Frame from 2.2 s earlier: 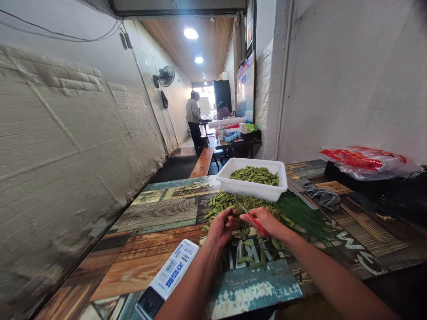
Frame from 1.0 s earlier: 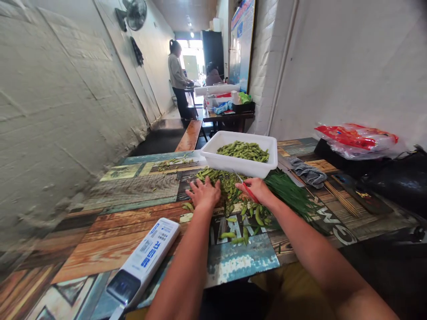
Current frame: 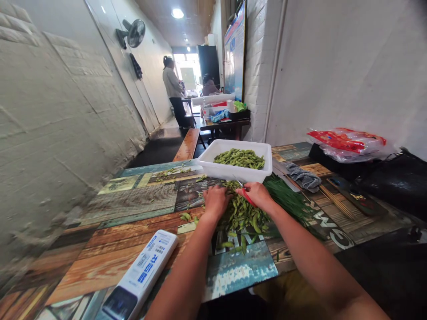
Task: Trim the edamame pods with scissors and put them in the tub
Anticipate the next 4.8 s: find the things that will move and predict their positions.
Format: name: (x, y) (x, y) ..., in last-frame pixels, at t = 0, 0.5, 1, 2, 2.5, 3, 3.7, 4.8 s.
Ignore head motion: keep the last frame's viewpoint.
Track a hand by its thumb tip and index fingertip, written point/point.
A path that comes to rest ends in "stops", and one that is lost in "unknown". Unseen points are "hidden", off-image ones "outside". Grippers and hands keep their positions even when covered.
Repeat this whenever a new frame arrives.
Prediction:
second handful of edamame pods: hidden (226, 187) (226, 191) (225, 190) (202, 177) (210, 182) (222, 191) (222, 189)
left hand: (229, 194)/(228, 193) (229, 188)/(227, 188) (231, 192)/(229, 193) (224, 186)/(219, 185) (199, 180)/(199, 179) unknown
right hand: (235, 190)/(242, 196) (230, 196)/(244, 203) (228, 200)/(243, 206) (228, 195)/(243, 204) (232, 191)/(243, 200) (232, 192)/(244, 200) (229, 198)/(241, 203) (230, 196)/(239, 201)

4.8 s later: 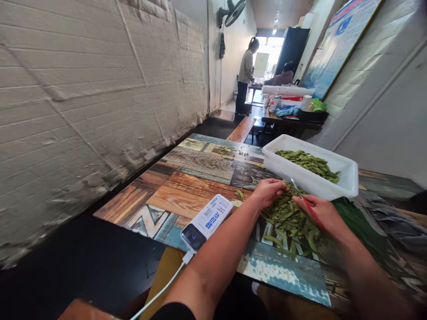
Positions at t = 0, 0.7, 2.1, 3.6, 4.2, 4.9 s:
second handful of edamame pods: (284, 188) (282, 190) (276, 186) (282, 194) (265, 180) (276, 186)
left hand: (287, 186)/(283, 185) (289, 185)/(285, 185) (283, 187)/(281, 189) (292, 189)/(284, 189) (270, 182)/(267, 180) (286, 178)/(277, 186)
right hand: (291, 198)/(294, 207) (291, 197)/(302, 213) (288, 199)/(297, 212) (293, 198)/(305, 213) (290, 198)/(300, 213) (290, 197)/(298, 212)

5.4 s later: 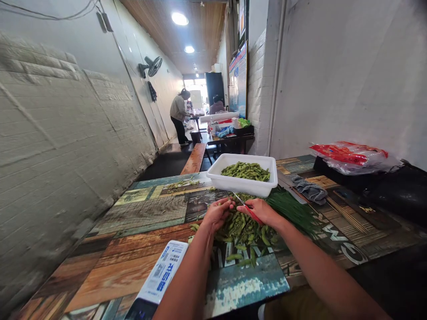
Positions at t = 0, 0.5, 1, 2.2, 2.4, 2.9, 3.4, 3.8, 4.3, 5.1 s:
second handful of edamame pods: (229, 206) (227, 205) (227, 207) (229, 206) (224, 204) (218, 208) (225, 202) (226, 203) (226, 205) (227, 201)
left hand: (235, 200)/(233, 199) (236, 202)/(234, 200) (235, 203)/(231, 203) (236, 200)/(233, 203) (229, 197)/(226, 201) (221, 209)/(219, 209) (233, 202)/(229, 202) (235, 202)/(230, 203) (236, 205)/(232, 206) (234, 196)/(228, 198)

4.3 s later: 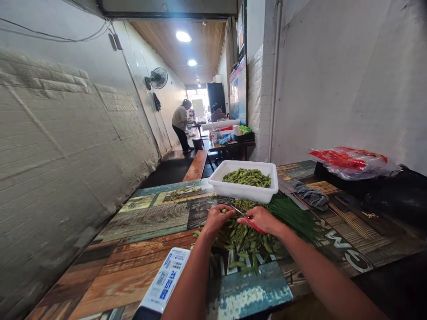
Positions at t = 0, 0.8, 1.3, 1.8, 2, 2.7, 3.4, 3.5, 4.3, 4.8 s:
red-handled scissors: (248, 220) (250, 215) (250, 216) (251, 210) (252, 211) (252, 214) stops
left hand: (237, 211)/(234, 213) (235, 202)/(230, 204) (237, 203)/(230, 207) (224, 201)/(224, 204) (231, 202)/(234, 207) (240, 206)/(239, 210) (239, 210)/(236, 214) (239, 209)/(235, 213) (229, 198)/(227, 201) (238, 204)/(231, 203)
right hand: (236, 219)/(252, 227) (238, 208)/(250, 219) (237, 212)/(252, 220) (241, 208)/(254, 217) (241, 208)/(254, 217) (240, 212)/(255, 219) (240, 215)/(258, 219) (241, 214)/(258, 218) (238, 211)/(248, 222) (238, 211)/(244, 221)

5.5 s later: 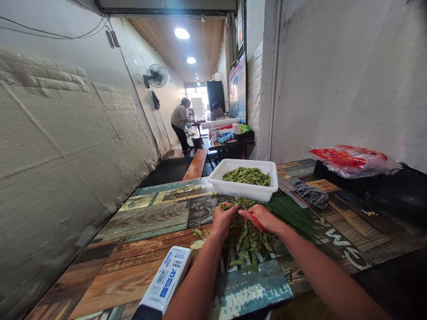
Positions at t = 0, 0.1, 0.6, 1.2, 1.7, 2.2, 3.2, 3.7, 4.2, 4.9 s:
second handful of edamame pods: (228, 207) (227, 207) (227, 210) (228, 209) (230, 208) (233, 210) (228, 203) (213, 200) hidden hidden
left hand: (240, 205)/(232, 207) (237, 205)/(230, 207) (228, 209)/(232, 206) (226, 214)/(229, 215) (241, 208)/(235, 212) (240, 213)/(238, 219) (238, 199)/(232, 204) (221, 192)/(219, 198) (234, 167)/(228, 160) (228, 203)/(229, 201)

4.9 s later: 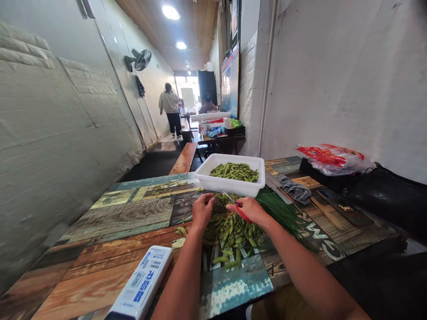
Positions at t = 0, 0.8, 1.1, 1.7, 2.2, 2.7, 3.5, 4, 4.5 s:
left hand: (214, 199)/(215, 197) (219, 201)/(222, 200) (224, 198)/(223, 199) (226, 198)/(222, 201) (220, 193)/(218, 192) (223, 196)/(225, 198) (203, 196)/(204, 195) (218, 201)/(218, 203) (223, 197)/(220, 199)

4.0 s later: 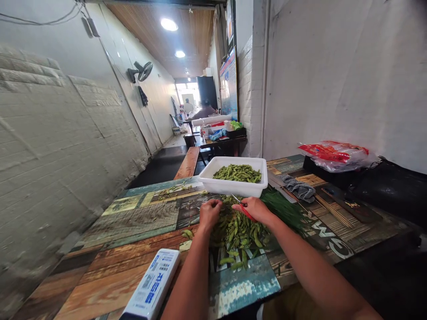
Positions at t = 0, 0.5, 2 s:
left hand: (222, 203)/(222, 205) (227, 199)/(224, 201) (222, 195)/(217, 196)

